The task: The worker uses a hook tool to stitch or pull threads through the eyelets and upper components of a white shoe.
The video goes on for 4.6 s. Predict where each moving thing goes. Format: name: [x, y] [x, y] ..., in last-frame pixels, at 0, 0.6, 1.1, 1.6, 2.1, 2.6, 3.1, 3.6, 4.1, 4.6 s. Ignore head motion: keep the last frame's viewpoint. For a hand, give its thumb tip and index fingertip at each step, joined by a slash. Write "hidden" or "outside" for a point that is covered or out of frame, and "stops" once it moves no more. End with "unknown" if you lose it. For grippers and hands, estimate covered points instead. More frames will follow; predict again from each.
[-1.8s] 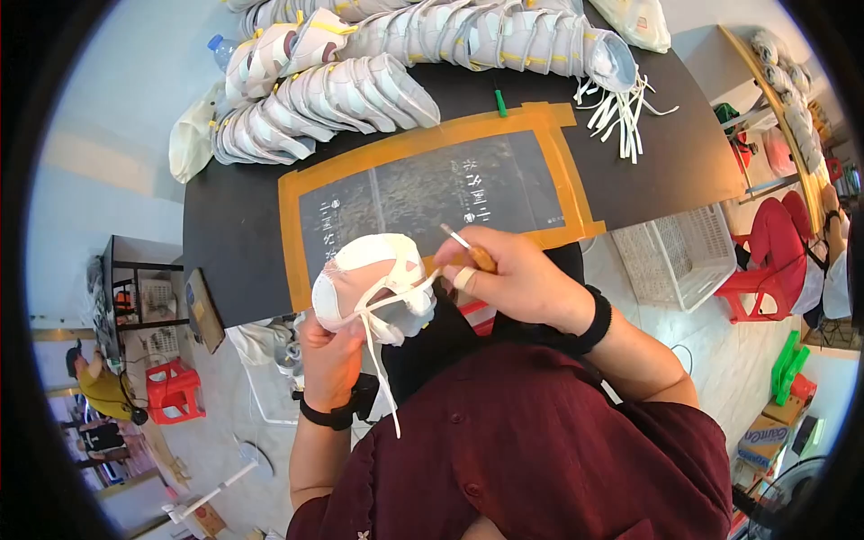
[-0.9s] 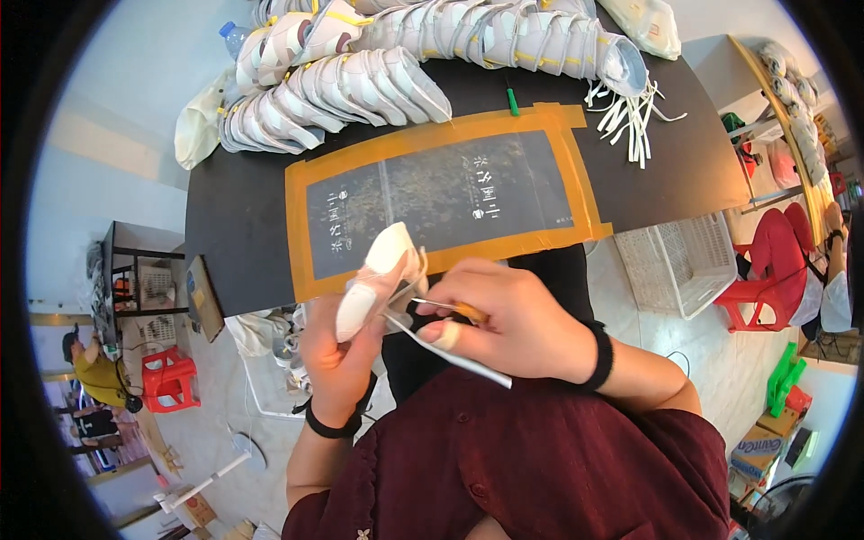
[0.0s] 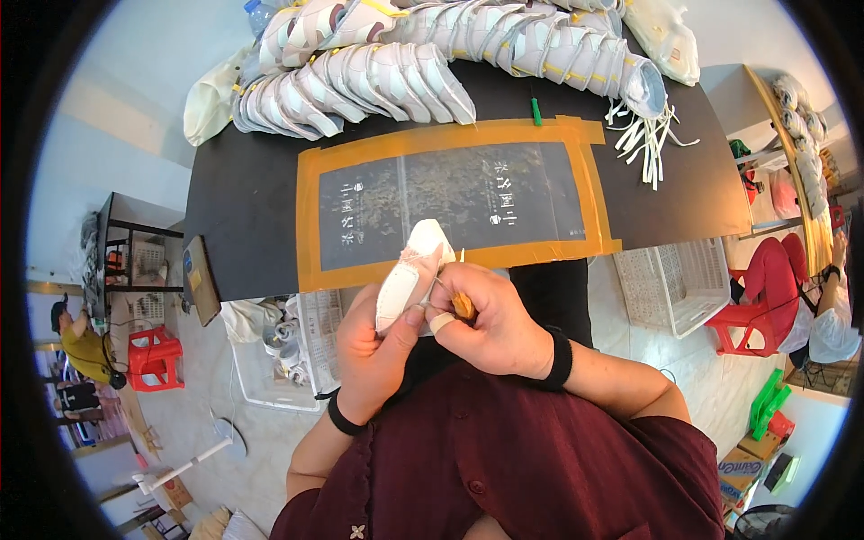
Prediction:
white and pink shoe upper: [414, 274] [389, 279] [383, 286] [372, 281] [382, 284] [386, 310] [383, 256] [370, 233] [408, 270] [406, 244]
wooden-handled hook tool: [459, 301] [528, 262] [486, 270] [483, 276] [444, 312] [446, 244] [459, 211] [444, 254] [461, 233] [464, 220]
white shoelace: [428, 304] [430, 322] [418, 331] [411, 324] [392, 306] [396, 321] [422, 221] [353, 235] [402, 263] [396, 229]
left hand: [418, 312]/[413, 300] [365, 321]/[358, 284] [354, 325]/[347, 276] [335, 306]/[328, 261] [368, 286]/[374, 279] [362, 285]/[377, 286] [440, 342]/[411, 254] [363, 253]/[362, 220] [394, 281]/[398, 239] [399, 251]/[402, 217]
right hand: [434, 320]/[447, 312] [491, 278]/[483, 271] [448, 291]/[453, 280] [452, 302]/[453, 291] [420, 342]/[431, 319] [416, 275]/[413, 264] [434, 214]/[424, 224] [411, 262]/[427, 266] [427, 254]/[431, 251] [429, 238]/[435, 234]

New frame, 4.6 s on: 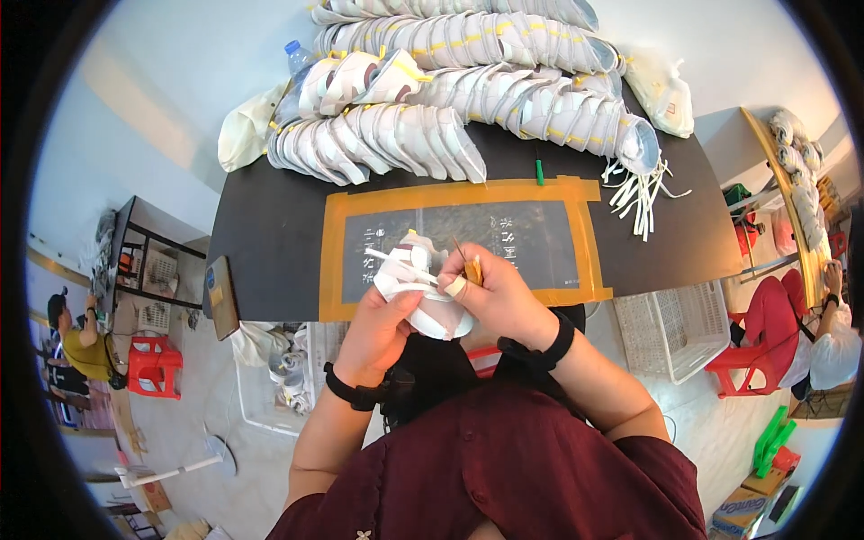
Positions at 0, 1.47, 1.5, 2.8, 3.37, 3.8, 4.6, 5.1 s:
wooden-handled hook tool: [471, 269] [493, 290] [493, 290] [483, 279] [523, 275] [526, 299] [473, 294] [470, 295]
white shoelace: [412, 273] [435, 290] [435, 290] [449, 295] [441, 293] [444, 297] [431, 304] [431, 306]
left hand: [413, 292]/[417, 263] [428, 296]/[429, 271] [428, 296]/[429, 270] [421, 303]/[423, 273] [422, 300]/[421, 272] [429, 305]/[427, 274] [429, 312]/[428, 279] [434, 317]/[426, 280]
right hand: [440, 282]/[445, 280] [458, 311]/[460, 299] [459, 312]/[460, 299] [462, 302]/[445, 285] [490, 288]/[487, 286] [499, 316]/[498, 315] [453, 311]/[459, 302] [458, 315]/[456, 304]

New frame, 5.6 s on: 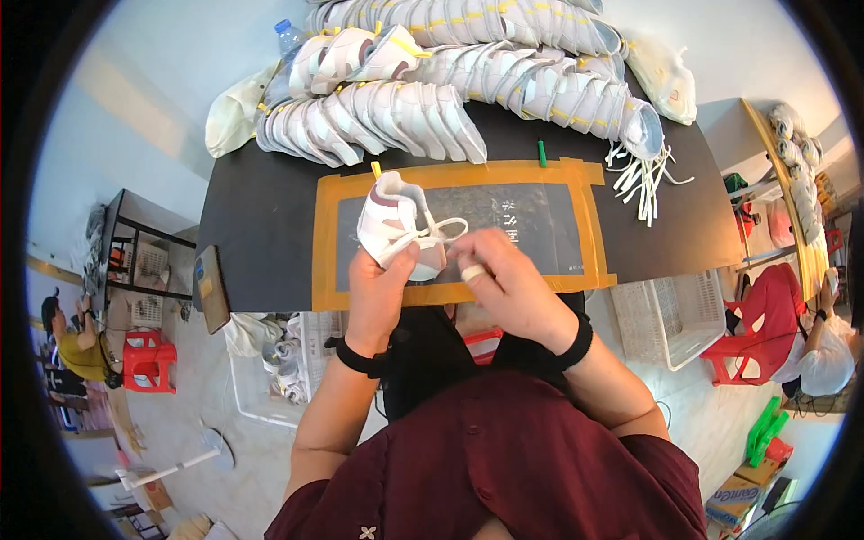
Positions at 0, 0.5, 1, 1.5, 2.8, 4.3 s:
white and pink shoe upper: [401, 227] [400, 225] [400, 226] [401, 230] [401, 238] [412, 248]
wooden-handled hook tool: [456, 263] [453, 271] [451, 262] [451, 260] [501, 239] [474, 317]
white shoelace: [425, 236] [425, 235] [426, 238] [427, 238] [427, 241] [434, 263]
left hand: [412, 245]/[405, 221] [410, 248]/[408, 224] [412, 251]/[408, 226] [410, 251]/[405, 230] [396, 262]/[389, 233] [417, 272]/[417, 246]
right hand: [470, 256]/[465, 241] [467, 284]/[438, 254] [466, 271]/[443, 258] [464, 268]/[442, 256] [475, 249]/[463, 230] [468, 320]/[449, 304]

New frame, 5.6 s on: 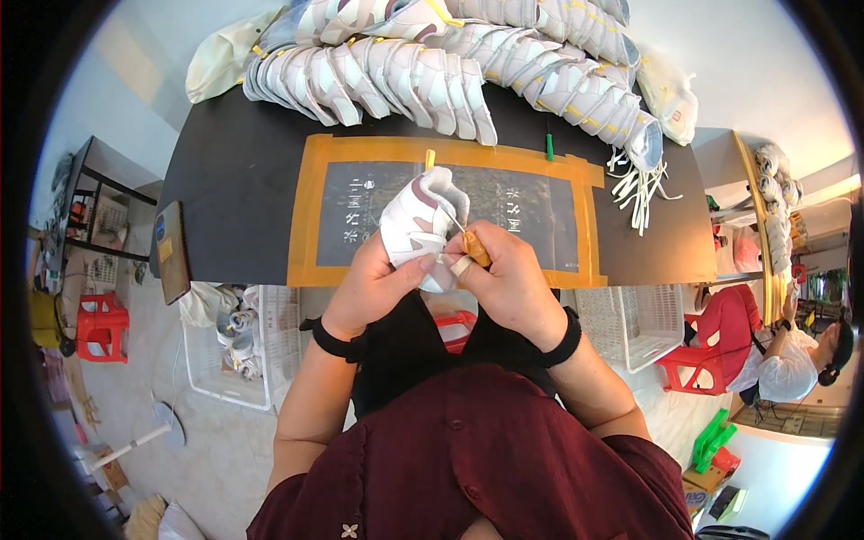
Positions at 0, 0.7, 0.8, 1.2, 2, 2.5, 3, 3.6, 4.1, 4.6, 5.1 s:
white and pink shoe upper: [423, 225] [424, 224] [423, 224] [416, 227] [406, 218] [407, 215] [412, 224] [417, 209] [425, 206] [424, 209] [428, 213]
wooden-handled hook tool: [473, 246] [473, 242] [471, 241] [471, 241] [457, 262] [456, 264] hidden hidden hidden hidden [463, 254]
white shoelace: [436, 250] [436, 249] [435, 249] [433, 244] [441, 231] [442, 232] [447, 234] [436, 214] [438, 220] [441, 228] [443, 236]
left hand: [427, 262]/[434, 228] [434, 263]/[439, 228] [432, 261]/[436, 228] [429, 260]/[432, 230] [419, 248]/[417, 221] [418, 248]/[419, 222] [416, 256]/[417, 236] [413, 247]/[412, 236] [420, 245]/[417, 232] [418, 246]/[413, 244] [430, 244]/[430, 220]
right hand: [451, 259]/[458, 252] [448, 254]/[458, 252] [448, 252]/[458, 251] [445, 255]/[452, 250] [464, 273]/[454, 258] [471, 284]/[457, 251] [463, 297]/[454, 260] [446, 250]/[440, 241] [443, 250]/[436, 238] [439, 252]/[437, 244] [456, 253]/[465, 262]

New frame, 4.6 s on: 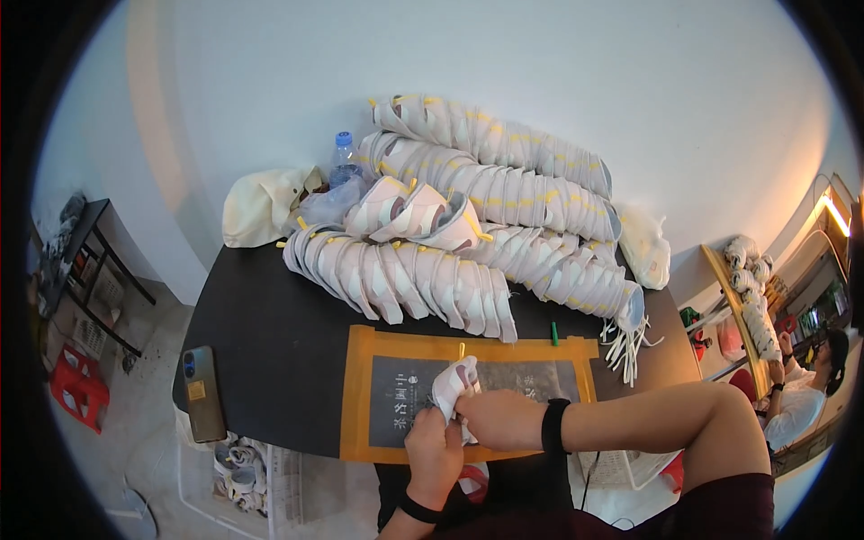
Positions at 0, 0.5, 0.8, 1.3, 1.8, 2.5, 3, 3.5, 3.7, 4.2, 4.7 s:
white and pink shoe upper: [456, 393] [464, 399] [462, 398] [461, 423] [457, 441] [455, 440] [451, 441] [445, 439] [451, 441] stops
wooden-handled hook tool: hidden [494, 429] [509, 418] [538, 395] [485, 420] [498, 410] [475, 420] [457, 421] [472, 407] [498, 425] [495, 417]
white shoelace: [473, 408] [478, 416] [483, 416] [467, 442] [462, 441] [454, 446] [452, 447] [452, 452] [458, 447] [450, 446] [456, 442]
left hand: [452, 423]/[448, 421] [466, 423]/[466, 404] [463, 422]/[464, 405] [449, 432]/[450, 407] [452, 437]/[445, 414] [443, 443]/[436, 418] [446, 444]/[434, 415] [441, 451]/[438, 425] [441, 448]/[436, 419] [428, 437]/[432, 414] [435, 427]/[438, 404]
right hand: [471, 427]/[466, 419] [490, 430]/[494, 434] [482, 447]/[479, 452] [515, 413]/[513, 402] [471, 440]/[461, 435] [492, 425]/[484, 412] [466, 441]/[459, 432] [462, 436]/[459, 419] [467, 431]/[460, 422] [492, 453]/[483, 453] [483, 443]/[472, 442]

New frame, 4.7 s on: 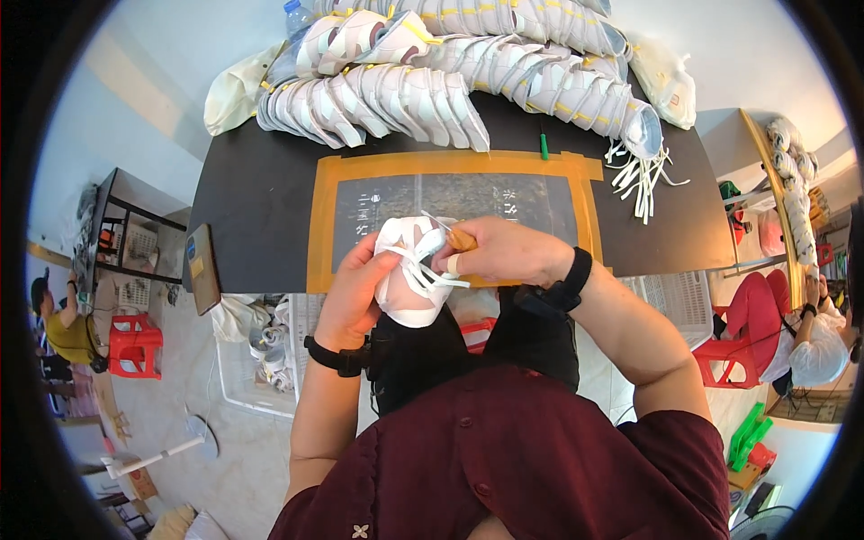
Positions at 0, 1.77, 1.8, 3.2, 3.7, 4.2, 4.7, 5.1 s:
white and pink shoe upper: [412, 271] [401, 233] [400, 234] [405, 235] [405, 236] [388, 225] stops
wooden-handled hook tool: [458, 238] [467, 230] [466, 230] [467, 245] [465, 246] [439, 260] stops
white shoelace: [423, 271] [416, 217] [415, 218] [424, 223] [423, 224] [405, 218] [408, 220] [414, 220]
left hand: [394, 252]/[403, 229] [408, 268]/[410, 246] [408, 267]/[409, 245] [424, 274]/[416, 247] [424, 270]/[417, 243] [402, 251]/[394, 229] [406, 253]/[397, 231] [406, 257]/[398, 235]
right hand: [441, 268]/[434, 268] [434, 239]/[435, 236] [434, 237]/[435, 236] [438, 250]/[442, 249] [435, 249]/[438, 249] [443, 274]/[442, 259] [450, 276]/[437, 252] [457, 285]/[436, 251]

